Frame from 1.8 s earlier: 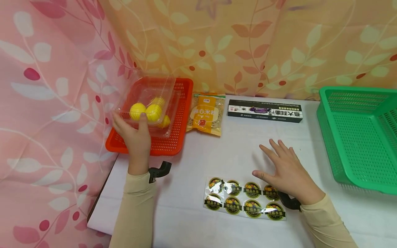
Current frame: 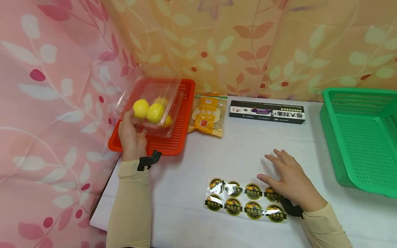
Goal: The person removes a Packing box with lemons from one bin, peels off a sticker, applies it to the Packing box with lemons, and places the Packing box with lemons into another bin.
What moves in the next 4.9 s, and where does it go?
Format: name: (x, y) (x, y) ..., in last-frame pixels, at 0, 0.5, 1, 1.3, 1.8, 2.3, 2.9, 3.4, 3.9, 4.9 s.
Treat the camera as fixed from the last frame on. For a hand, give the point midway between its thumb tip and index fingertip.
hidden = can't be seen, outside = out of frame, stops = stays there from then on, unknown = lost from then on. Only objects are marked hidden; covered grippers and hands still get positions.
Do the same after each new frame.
clear plastic box with two lemons: (150, 97) (184, 96) (233, 119) (241, 129) (246, 143) (246, 147) stops
left hand: (132, 111) (153, 105) (193, 118) (205, 123) (213, 134) (216, 138) (208, 142) (209, 168) (224, 190) (224, 193)
right hand: (262, 167) (262, 158) (281, 129) (285, 133) (285, 149) (283, 153) (290, 152) (249, 187) (240, 192) (242, 194)

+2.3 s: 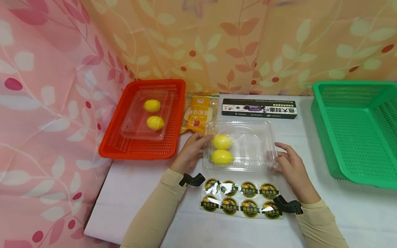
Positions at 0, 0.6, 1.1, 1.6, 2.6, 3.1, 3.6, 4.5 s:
left hand: (209, 138) (202, 142) (204, 169) (220, 190) stops
right hand: (277, 149) (284, 148) (245, 186) (237, 192) (238, 193) stops

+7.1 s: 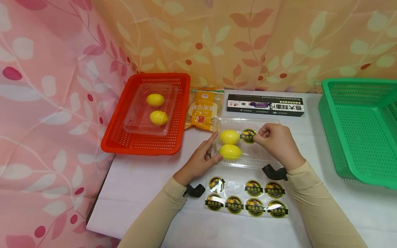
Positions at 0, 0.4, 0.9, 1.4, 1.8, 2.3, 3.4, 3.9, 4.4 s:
left hand: (220, 144) (220, 144) (221, 144) (232, 148) (249, 148) (248, 147) (220, 128) (218, 130) (215, 128)
right hand: (260, 139) (259, 137) (256, 137) (256, 136) (257, 136) (256, 137) (280, 130) (274, 135) (278, 132)

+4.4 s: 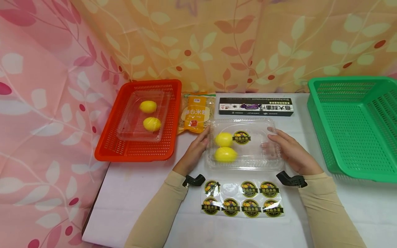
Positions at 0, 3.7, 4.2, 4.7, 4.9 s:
clear plastic box with two lemons: (243, 144) (361, 119) stops
round black and gold sticker: (241, 138) (362, 113) stops

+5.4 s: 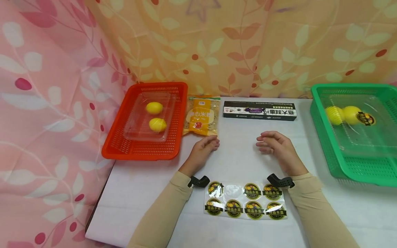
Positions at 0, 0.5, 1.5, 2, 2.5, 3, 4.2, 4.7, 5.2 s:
clear plastic box with two lemons: (150, 116) (150, 116) (150, 116) (153, 117) (155, 117) (149, 111) (223, 137) (240, 148) (242, 149)
left hand: (216, 140) (224, 143) (130, 114) (134, 121) (134, 128) (130, 121) (198, 122) (221, 127) (227, 127)
right hand: (261, 137) (265, 140) (266, 140) (267, 140) (267, 140) (267, 140) (273, 136) stops

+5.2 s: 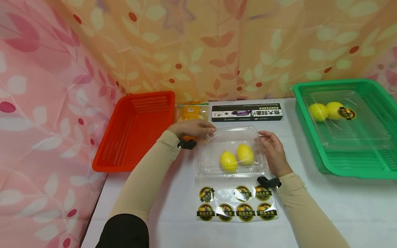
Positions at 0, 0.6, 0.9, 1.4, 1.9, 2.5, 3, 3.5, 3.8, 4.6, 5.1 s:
left hand: (214, 132) (216, 129) (210, 127) (200, 138) (201, 154) (199, 164) (204, 193) (205, 199) (205, 200) (206, 199) (203, 202)
right hand: (259, 136) (262, 134) (265, 133) (270, 130) (254, 157) (217, 194) (213, 192) (211, 193) (211, 193) (212, 196) (214, 195)

